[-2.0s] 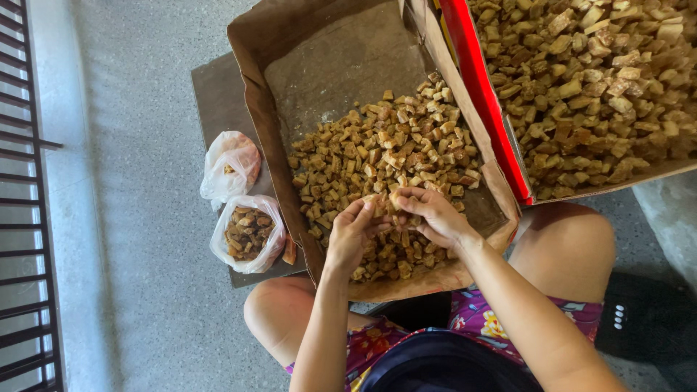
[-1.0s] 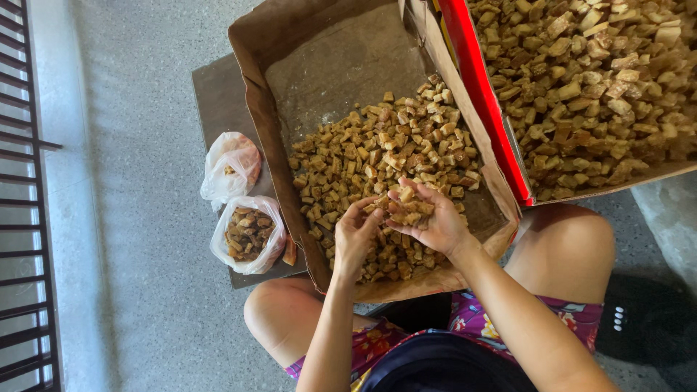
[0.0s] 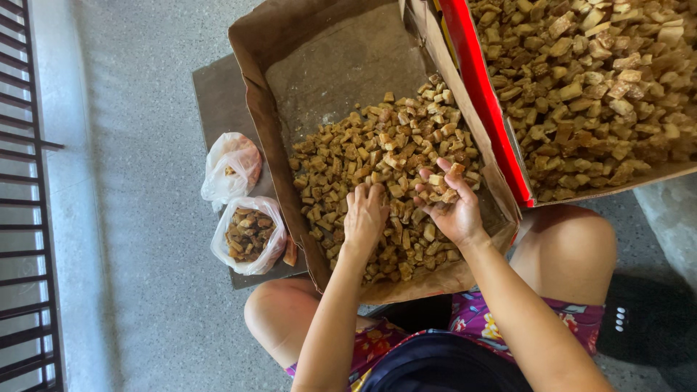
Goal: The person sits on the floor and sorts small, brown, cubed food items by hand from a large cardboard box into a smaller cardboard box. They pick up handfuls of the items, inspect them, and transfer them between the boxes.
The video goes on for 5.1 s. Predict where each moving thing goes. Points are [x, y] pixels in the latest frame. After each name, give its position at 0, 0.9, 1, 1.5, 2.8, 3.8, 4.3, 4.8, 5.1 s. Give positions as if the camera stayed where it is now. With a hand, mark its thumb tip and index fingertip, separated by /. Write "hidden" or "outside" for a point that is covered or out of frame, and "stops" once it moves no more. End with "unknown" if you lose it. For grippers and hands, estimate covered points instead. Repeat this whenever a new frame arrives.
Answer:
handful of brown food cubes: [441, 187] [444, 194] [445, 196] [418, 204] [415, 206] [416, 216] [537, 67] hidden hidden
left hand: [384, 209]/[377, 187] [382, 196]/[374, 180] [378, 191]/[373, 182] [376, 194]/[384, 196] [385, 211]/[390, 186] [413, 216]/[412, 194] [354, 210]/[351, 196] [380, 175]/[387, 158] [383, 177]/[382, 171]
right hand: [452, 173]/[441, 160] [466, 171]/[441, 170] [464, 171]/[442, 173] [425, 181]/[407, 183] [429, 185]/[412, 184] [421, 189]/[410, 195] [557, 25]/[541, 36] [485, 112]/[485, 107] [429, 188]/[423, 181]

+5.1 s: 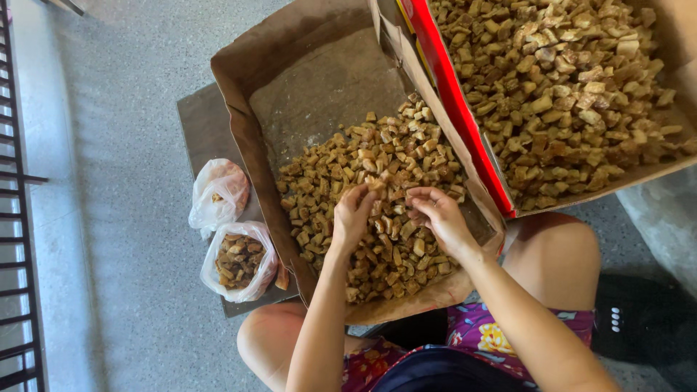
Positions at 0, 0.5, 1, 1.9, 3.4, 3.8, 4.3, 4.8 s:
handful of brown food cubes: hidden hidden [434, 221] [405, 229] [396, 227] [408, 227] [395, 229] [398, 232]
left hand: [371, 193]/[371, 187] [371, 220]/[378, 234] [376, 207]/[377, 204] [386, 230]/[391, 221] [371, 221]/[385, 220] [365, 217]/[373, 222] [369, 219]/[380, 225] [369, 219]/[379, 225]
right hand: [416, 201]/[410, 195] [396, 221]/[381, 219] [438, 195]/[428, 204] [412, 205]/[400, 210] [403, 210]/[390, 217] [413, 206]/[404, 209] [404, 212]/[396, 222] [405, 211]/[389, 218]

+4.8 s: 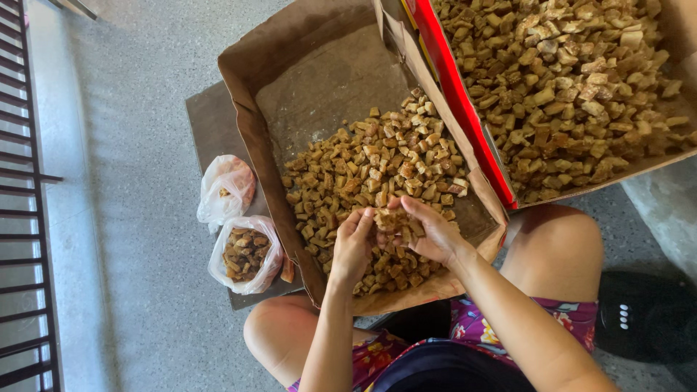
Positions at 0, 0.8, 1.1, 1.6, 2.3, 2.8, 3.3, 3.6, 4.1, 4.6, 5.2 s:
handful of brown food cubes: [397, 223] [397, 224] [397, 232] [397, 232] [408, 220] [573, 62] hidden hidden hidden hidden hidden
handful of brown food cubes: hidden hidden hidden hidden hidden hidden hidden [381, 210] [388, 208] [402, 228] [446, 215]
left hand: [369, 210]/[379, 216] [368, 210]/[375, 214] [381, 217]/[377, 216] [376, 214]/[373, 215] [395, 225]/[396, 209] [446, 192]/[455, 174] [421, 200]/[417, 181] [379, 219]/[373, 203] [381, 217]/[379, 206] [406, 235]/[404, 213] [436, 189]/[426, 155]
right hand: [405, 202]/[388, 209] [407, 205]/[390, 209] [395, 211]/[385, 214] [387, 220]/[384, 215] [412, 195]/[396, 204] [593, 21]/[586, 23] [454, 151]/[448, 138] [387, 219]/[383, 207] [403, 210]/[388, 215] [405, 204]/[391, 214] [451, 201]/[441, 206]

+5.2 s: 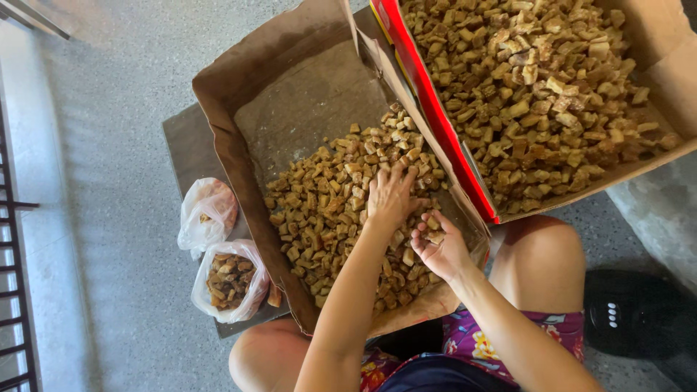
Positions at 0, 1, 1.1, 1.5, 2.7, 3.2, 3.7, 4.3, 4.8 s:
handful of brown food cubes: [432, 228] [382, 221] [377, 221] [414, 209] [410, 218] [406, 223] [405, 223] [420, 216] [418, 218]
left hand: [422, 202]/[410, 169] [356, 215]/[360, 192] [353, 215]/[355, 193] [339, 237]/[338, 220] [373, 247]/[368, 228] [380, 238]/[377, 223] [372, 226]/[383, 199] [377, 229]/[366, 208] [373, 231]/[368, 219]
right hand: [437, 213]/[427, 219] [402, 194]/[374, 198] [401, 194]/[372, 200] [434, 183]/[406, 191] [433, 195]/[402, 193] [424, 197]/[396, 196] [421, 199]/[395, 201] [444, 189]/[418, 190] [432, 194]/[413, 194]

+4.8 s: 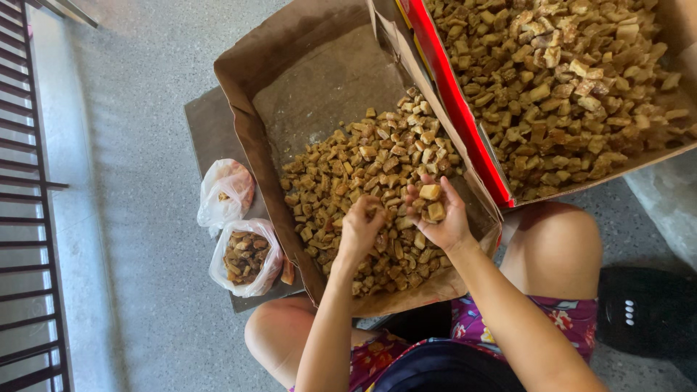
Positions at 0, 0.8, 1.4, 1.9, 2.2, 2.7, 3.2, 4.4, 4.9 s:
handful of brown food cubes: [429, 203] [417, 207] [410, 220] [417, 208] [415, 210] [408, 216] [403, 222] [498, 96] hidden
left hand: [384, 214]/[379, 203] [389, 192]/[400, 190] [390, 199]/[391, 195] [394, 203]/[391, 189] [405, 217]/[401, 198] [385, 201]/[394, 205] [388, 204]/[385, 198] [389, 222]/[358, 191] [380, 213]/[361, 197]
right hand: [444, 178]/[425, 178] [431, 184]/[409, 183] [407, 198]/[396, 198] [432, 181]/[408, 183] [430, 182]/[409, 187] [416, 193]/[397, 198] [403, 199]/[397, 197] [515, 62]/[506, 69] outside/[533, 7]

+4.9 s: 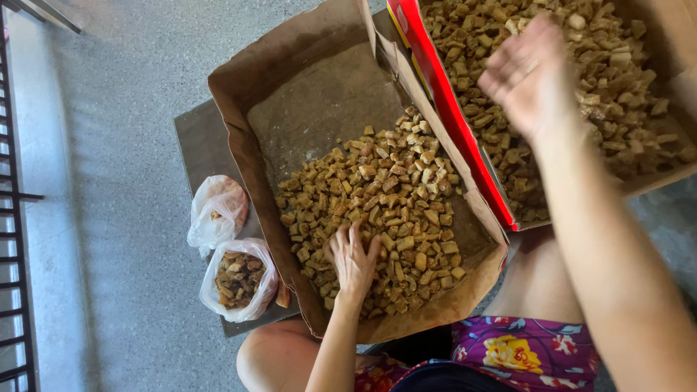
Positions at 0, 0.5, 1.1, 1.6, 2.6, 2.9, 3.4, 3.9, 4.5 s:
handful of brown food cubes: hidden hidden [398, 227] [401, 231] [396, 235] [398, 240] [408, 236] [403, 237] [403, 257]
left hand: [379, 238]/[360, 221] [379, 208]/[382, 212] [373, 220]/[374, 205] [376, 230]/[368, 215] [375, 229]/[377, 236] [379, 232]/[383, 237] [397, 253]/[395, 229] [380, 246]/[369, 223] [386, 247]/[378, 227]
right hand: [536, 33]/[531, 45] [421, 204]/[403, 211] [421, 207]/[398, 213] [417, 215]/[402, 217] [388, 241]/[383, 225] [397, 236]/[383, 231] [423, 207]/[396, 210] [419, 212]/[402, 217] [390, 236]/[382, 236]

